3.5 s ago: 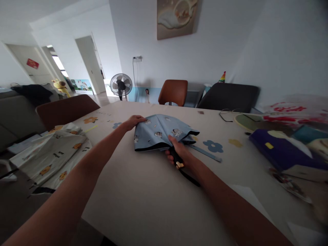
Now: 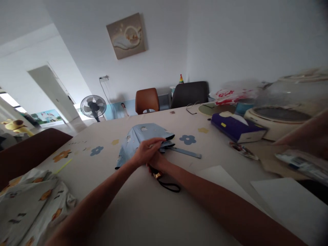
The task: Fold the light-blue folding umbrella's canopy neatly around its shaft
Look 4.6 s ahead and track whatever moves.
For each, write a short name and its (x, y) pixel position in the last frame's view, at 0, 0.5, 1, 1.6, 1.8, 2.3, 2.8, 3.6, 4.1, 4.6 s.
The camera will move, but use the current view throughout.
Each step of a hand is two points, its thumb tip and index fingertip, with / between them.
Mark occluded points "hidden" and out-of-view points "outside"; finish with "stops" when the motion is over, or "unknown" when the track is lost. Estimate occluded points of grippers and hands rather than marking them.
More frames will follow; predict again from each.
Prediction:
light-blue folding umbrella: (144, 141) (146, 140) (146, 138) (145, 144) (143, 144) (144, 142) (146, 140) (151, 130) (146, 134) (145, 132)
left hand: (160, 141)/(166, 140) (172, 139)/(177, 136) (169, 127)/(168, 129) (119, 132)/(127, 126) (110, 142)/(118, 136) (111, 150)/(117, 147) (115, 154)/(122, 147) (141, 128)/(132, 121) (132, 110)/(133, 113) (132, 112)/(129, 113)

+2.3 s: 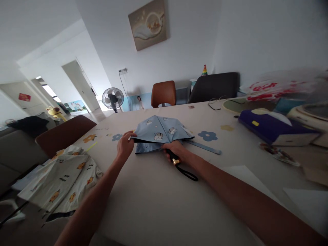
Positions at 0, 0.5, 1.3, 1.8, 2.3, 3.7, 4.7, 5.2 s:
light-blue folding umbrella: (162, 134) (164, 132) (170, 122) (166, 126) (164, 124) (170, 134) (172, 131) (167, 131)
left hand: (131, 139)/(136, 136) (134, 142)/(140, 136) (160, 120)/(151, 112) (153, 101)/(153, 105) (153, 104)/(150, 105) (175, 120)/(178, 112) (170, 104)/(175, 105) (137, 112)/(140, 114)
right hand: (161, 147)/(165, 149) (168, 133)/(166, 142) (162, 146)/(165, 151) (160, 151)/(163, 153) (155, 150)/(156, 151) (157, 151)/(160, 156) stops

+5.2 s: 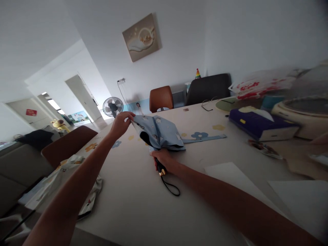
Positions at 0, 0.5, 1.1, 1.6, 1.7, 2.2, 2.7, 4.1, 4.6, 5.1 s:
light-blue folding umbrella: (158, 135) (159, 136) (156, 136) (155, 136) (154, 137) (156, 137) (158, 134) (150, 130) (148, 130) (142, 132)
left hand: (130, 120)/(133, 121) (134, 146)/(146, 138) (152, 150)/(156, 148) (149, 146)/(153, 149) (149, 146)/(153, 149) (147, 149)/(151, 150) (156, 134)/(150, 125) (139, 130)/(151, 130) (141, 135)/(146, 138) unknown
right hand: (151, 154)/(154, 157) (151, 156)/(152, 157) (149, 156)/(152, 159) (149, 151)/(154, 157) (151, 147)/(154, 155) (151, 146)/(154, 153) (149, 154)/(153, 160) (150, 148)/(156, 152) stops

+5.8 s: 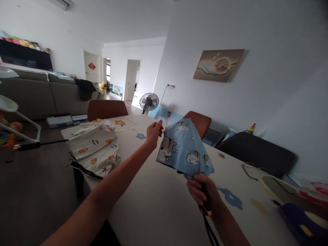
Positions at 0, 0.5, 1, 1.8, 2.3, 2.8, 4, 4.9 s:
light-blue folding umbrella: (186, 150) (193, 151) (191, 153) (193, 154) (188, 157) (188, 164) (185, 165) (178, 160)
left hand: (163, 121)/(163, 128) (195, 144)/(185, 133) (193, 148)/(191, 147) (188, 146)/(191, 147) (180, 139)/(183, 143) (175, 134)/(175, 142) (181, 136)/(186, 140) (157, 143)/(158, 147)
right hand: (195, 175)/(200, 187) (181, 175)/(186, 187) (180, 180)/(185, 187) (178, 180)/(177, 187) (173, 179)/(175, 187) (169, 178)/(171, 187) (166, 178)/(171, 186) (166, 177)/(169, 184)

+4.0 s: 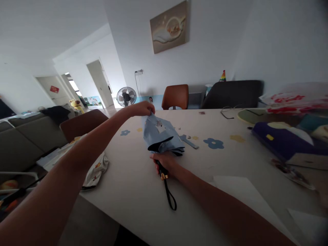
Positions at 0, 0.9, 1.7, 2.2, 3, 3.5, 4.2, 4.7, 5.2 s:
light-blue folding umbrella: (160, 138) (154, 136) (154, 138) (155, 138) (155, 136) (154, 138) (156, 138) (152, 134) (152, 134)
left hand: (147, 115)/(153, 116) (131, 131)/(134, 134) (137, 146)/(134, 146) (139, 149)/(137, 148) (134, 124)/(137, 131) (136, 132)/(139, 135) (152, 131)/(147, 125) (145, 124)/(150, 127) (147, 128)/(148, 128)
right hand: (151, 157)/(155, 161) (151, 156)/(154, 160) (160, 141)/(157, 157) (154, 153)/(155, 159) (155, 155)/(158, 162) (153, 153)/(158, 163) (151, 155)/(156, 163) (152, 156)/(158, 163) (150, 154)/(153, 164)

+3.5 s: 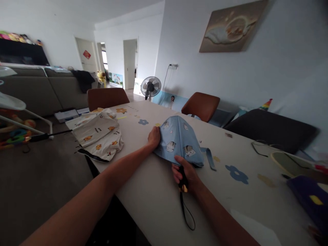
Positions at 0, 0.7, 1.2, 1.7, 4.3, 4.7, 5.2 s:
light-blue folding umbrella: (178, 141) (184, 144) (183, 139) (185, 138) (168, 145) (176, 142) (181, 145)
left hand: (159, 127)/(160, 131) (183, 135)/(177, 126) (180, 125)/(182, 129) (181, 130)/(180, 130) (152, 116)/(155, 122) (163, 119)/(162, 121) (160, 125)/(161, 124)
right hand: (175, 157)/(177, 169) (171, 158)/(174, 168) (175, 160)/(180, 171) (175, 157)/(175, 169) (170, 162)/(169, 172) (182, 157)/(174, 161) (165, 161)/(168, 172)

